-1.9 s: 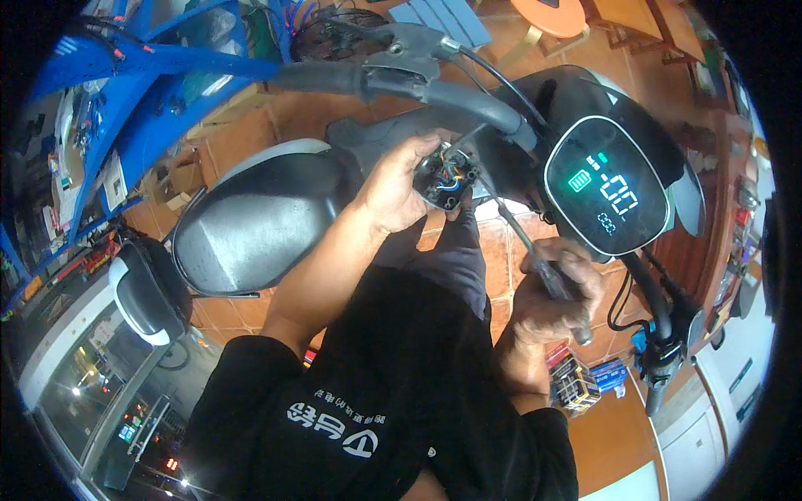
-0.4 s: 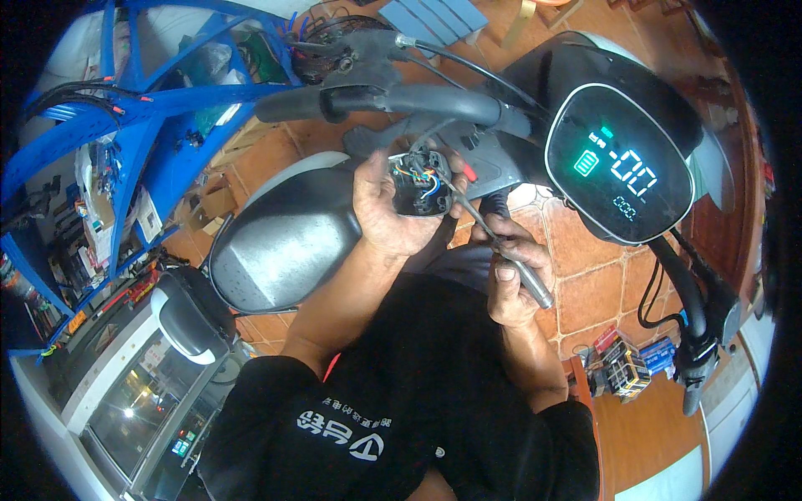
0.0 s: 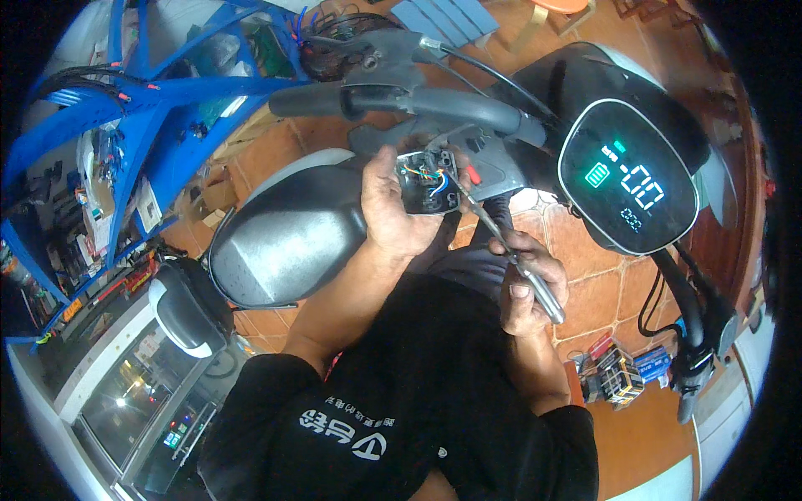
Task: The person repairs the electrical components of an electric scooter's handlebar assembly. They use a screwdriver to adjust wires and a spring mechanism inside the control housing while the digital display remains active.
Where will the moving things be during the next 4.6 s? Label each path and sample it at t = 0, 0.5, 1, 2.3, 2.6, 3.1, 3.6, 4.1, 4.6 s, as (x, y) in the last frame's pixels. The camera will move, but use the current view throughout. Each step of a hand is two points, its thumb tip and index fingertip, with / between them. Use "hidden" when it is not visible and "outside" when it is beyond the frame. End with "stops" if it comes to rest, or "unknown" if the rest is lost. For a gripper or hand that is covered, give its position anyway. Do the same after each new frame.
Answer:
black handlebar switch housing with colored wires: (429, 182) (428, 183) (426, 183) (426, 184) (425, 184) (423, 184) (423, 186) (416, 184) (411, 181)
screwdriver with translucent gray handle: (508, 249) (517, 235) (522, 225) (534, 215) (535, 214) (536, 212) (518, 241) (526, 253) (523, 249)
left hand: (373, 146)/(431, 136) (370, 148)/(426, 135) (370, 148)/(427, 137) (364, 151)/(430, 147) (362, 154)/(423, 145) (379, 153)/(416, 146) (370, 157)/(415, 136) (351, 154)/(409, 133) (340, 152)/(404, 133)
right hand: (516, 286)/(520, 257) (531, 265)/(531, 229) (537, 251)/(533, 215) (562, 232)/(547, 202) (562, 233)/(548, 202) (563, 231)/(550, 200) (540, 266)/(540, 233) (540, 261)/(546, 244) (531, 256)/(539, 235)

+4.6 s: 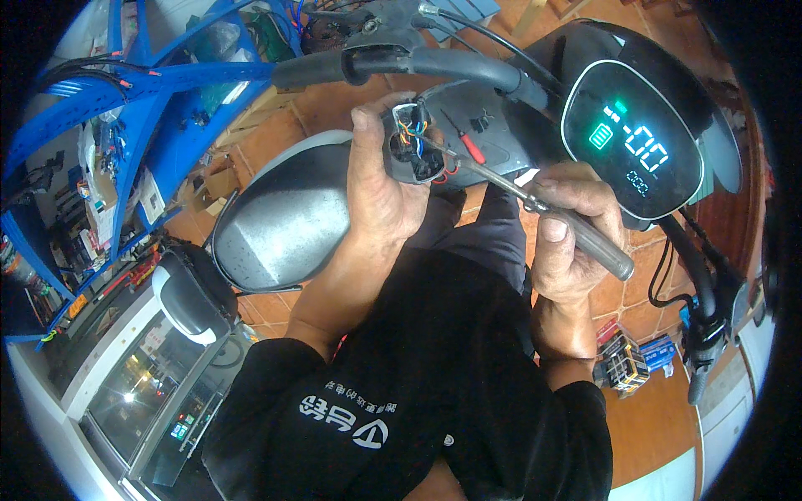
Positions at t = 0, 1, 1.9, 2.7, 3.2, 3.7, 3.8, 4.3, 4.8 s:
screwdriver with translucent gray handle: (531, 203) (508, 178) (500, 163) (500, 167) (509, 171) (508, 170) (506, 171) (490, 177) (485, 180)
right hand: (539, 209)/(546, 190) (580, 250)/(523, 174) (506, 202)/(496, 168) (525, 200)/(512, 164) (525, 216)/(515, 202) (524, 218)/(518, 186) (524, 218)/(520, 177) (516, 221)/(511, 183) (511, 223)/(504, 190)

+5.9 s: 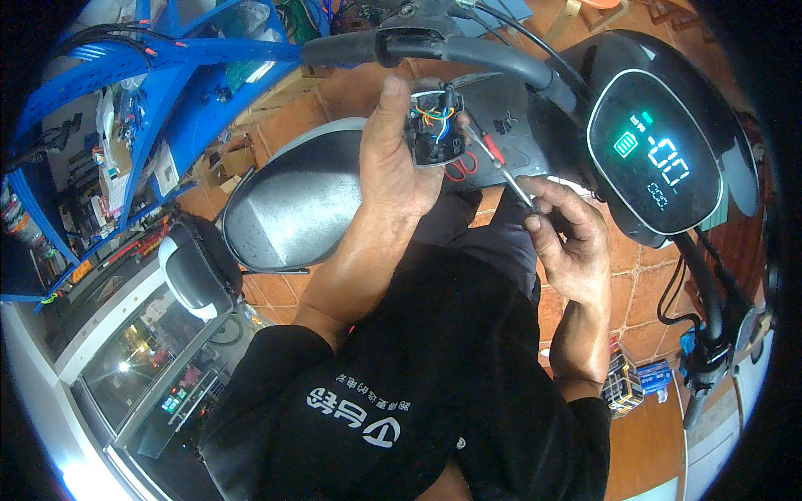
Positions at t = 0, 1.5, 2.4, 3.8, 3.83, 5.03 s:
screwdriver with translucent gray handle: (506, 177) (492, 172) (496, 170) (504, 166) (504, 166) (543, 167)
left hand: (366, 85)/(428, 84) (399, 101)/(438, 95) (402, 94)/(436, 90) (405, 89)/(434, 88) (405, 88)/(435, 87) (408, 89)/(454, 90)
right hand: (530, 220)/(526, 184) (506, 205)/(499, 170) (509, 205)/(500, 173) (524, 189)/(506, 161) (524, 188)/(506, 160) (500, 206)/(519, 166)

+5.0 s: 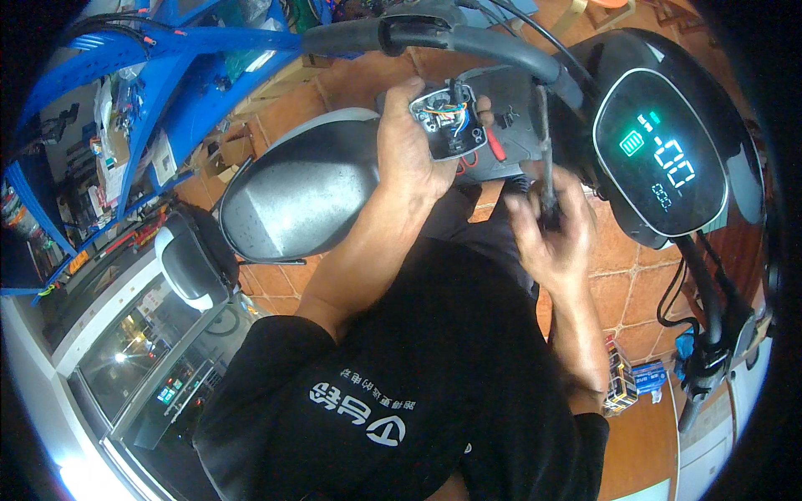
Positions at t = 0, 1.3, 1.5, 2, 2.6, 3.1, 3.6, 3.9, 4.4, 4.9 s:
black handlebar switch housing with colored wires: (449, 121) (468, 133) (465, 135) (465, 130) (480, 127) (482, 129) (477, 127) (490, 131) (493, 131) (485, 122)
screwdriver with translucent gray handle: (548, 163) (532, 123) (540, 128) (558, 138) (563, 102) (566, 112) (566, 177) (563, 199) (537, 201) (548, 216)
left hand: (411, 80)/(458, 81) (410, 101)/(452, 99) (396, 108)/(458, 96) (470, 157)/(452, 85) (465, 128)/(458, 83) (473, 127)/(475, 88) (504, 167)/(479, 75) (512, 151)/(484, 71) (504, 152)/(491, 85) (490, 140)/(487, 79)
right hand: (502, 201)/(523, 161) (472, 157)/(490, 109) (477, 160)/(491, 119) (481, 169)/(504, 134) (509, 138)/(511, 115) (503, 145)/(507, 120) (560, 210)/(562, 155) (563, 240)/(562, 174) (546, 227)/(532, 173) (546, 202)/(527, 161)

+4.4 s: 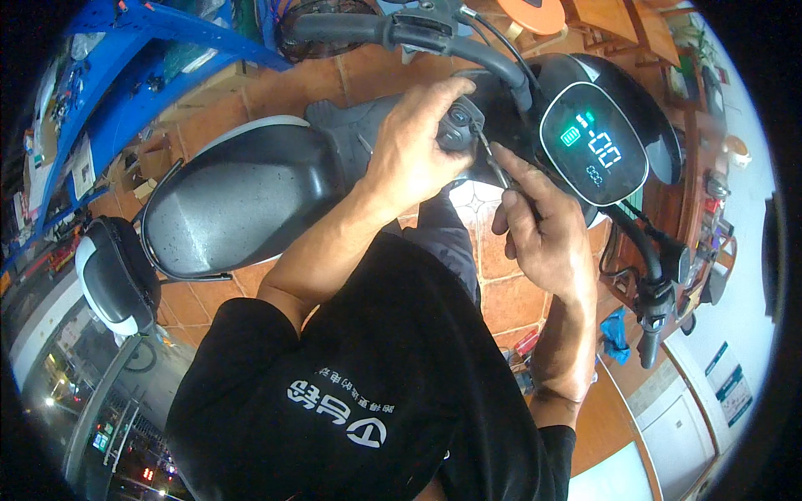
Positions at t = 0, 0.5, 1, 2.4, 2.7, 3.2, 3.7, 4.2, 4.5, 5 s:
black handlebar switch housing with colored wires: (459, 124) (452, 116) (453, 115) (419, 115) stops
screwdriver with translucent gray handle: (501, 178) (509, 191) (496, 196) (518, 149) (503, 161) (498, 169) (501, 162) (481, 177) stops
left hand: (464, 143)/(465, 85) (451, 134)/(462, 81) (467, 136)/(459, 82) (366, 82)/(413, 76) (371, 79)/(412, 77) (373, 76)/(411, 76) (374, 77)/(413, 73) (378, 79)/(409, 74) (379, 80)/(411, 77) (377, 81)/(416, 81)
right hand: (511, 198)/(496, 155) (510, 177)/(488, 148) (497, 186)/(466, 156) (477, 131)/(486, 117) (461, 135)/(472, 124) (455, 137)/(469, 130) (457, 134)/(471, 127) (439, 139)/(456, 135) stops

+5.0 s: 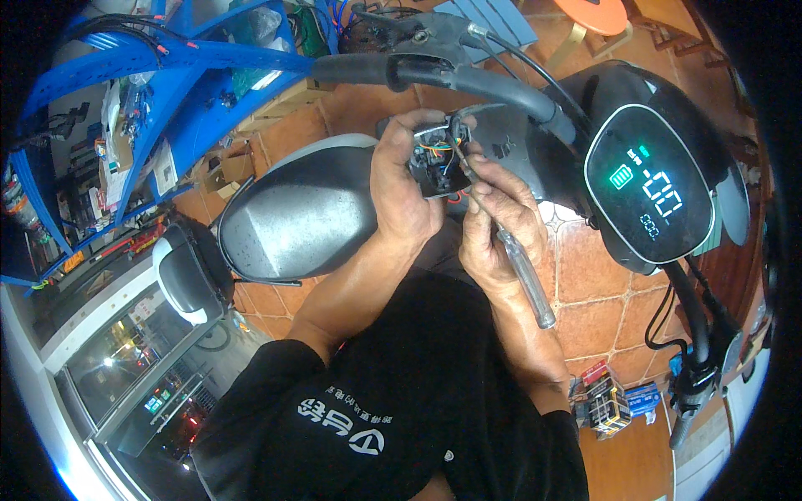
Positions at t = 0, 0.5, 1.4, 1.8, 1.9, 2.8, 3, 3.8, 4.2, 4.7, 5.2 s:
screwdriver with translucent gray handle: (504, 234) (511, 224) (523, 208) (527, 204) (521, 215) (518, 208) (521, 204) (517, 215) (522, 215) (519, 223) (499, 241)
left hand: (391, 127)/(439, 119) (388, 122)/(435, 115) (394, 118)/(436, 111) (383, 118)/(436, 114) (379, 118)/(434, 110) (392, 112)/(435, 110) (394, 114)/(434, 111) (373, 115)/(434, 108) (375, 115)/(435, 107) (382, 122)/(435, 114) (394, 129)/(434, 123)
right hand: (465, 189)/(476, 188) (475, 188)/(483, 186) (483, 182)/(492, 174) (488, 184)/(498, 176) (482, 190)/(492, 183) (477, 180)/(486, 174) (480, 177)/(488, 174) (476, 187)/(487, 180) (480, 192)/(489, 184) (480, 203)/(489, 195) (460, 207)/(466, 203)

